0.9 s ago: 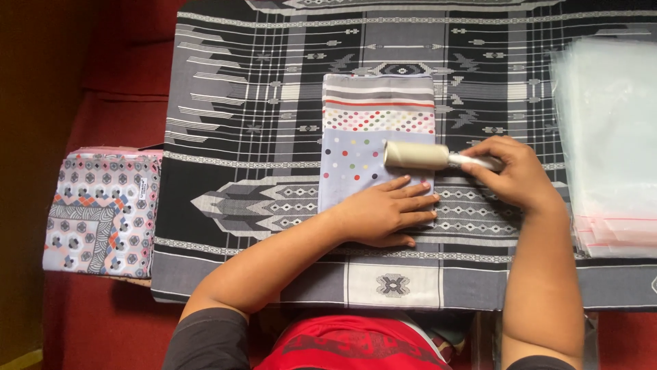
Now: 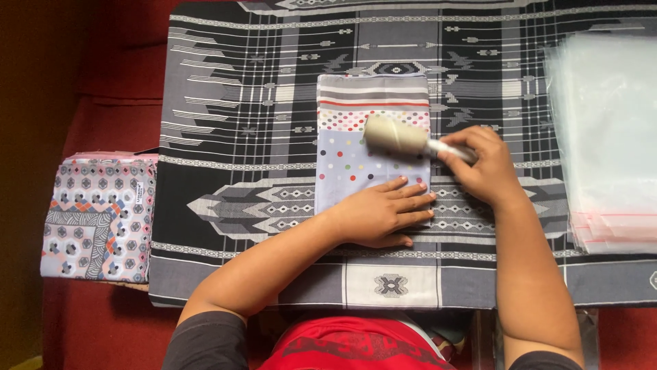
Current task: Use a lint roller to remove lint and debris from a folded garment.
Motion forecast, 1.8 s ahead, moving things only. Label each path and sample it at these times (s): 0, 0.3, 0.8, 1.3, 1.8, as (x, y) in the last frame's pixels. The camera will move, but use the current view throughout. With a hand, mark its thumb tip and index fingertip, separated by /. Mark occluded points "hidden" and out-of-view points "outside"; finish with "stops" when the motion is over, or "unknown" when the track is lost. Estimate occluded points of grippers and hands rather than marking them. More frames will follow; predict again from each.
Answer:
lint roller with white handle: (411, 139) (403, 137) (400, 154) (399, 161) (397, 143)
right hand: (442, 155)/(443, 144) (433, 154)/(435, 143) (430, 164)/(431, 154) (431, 169)/(433, 159) (426, 158)/(430, 145)

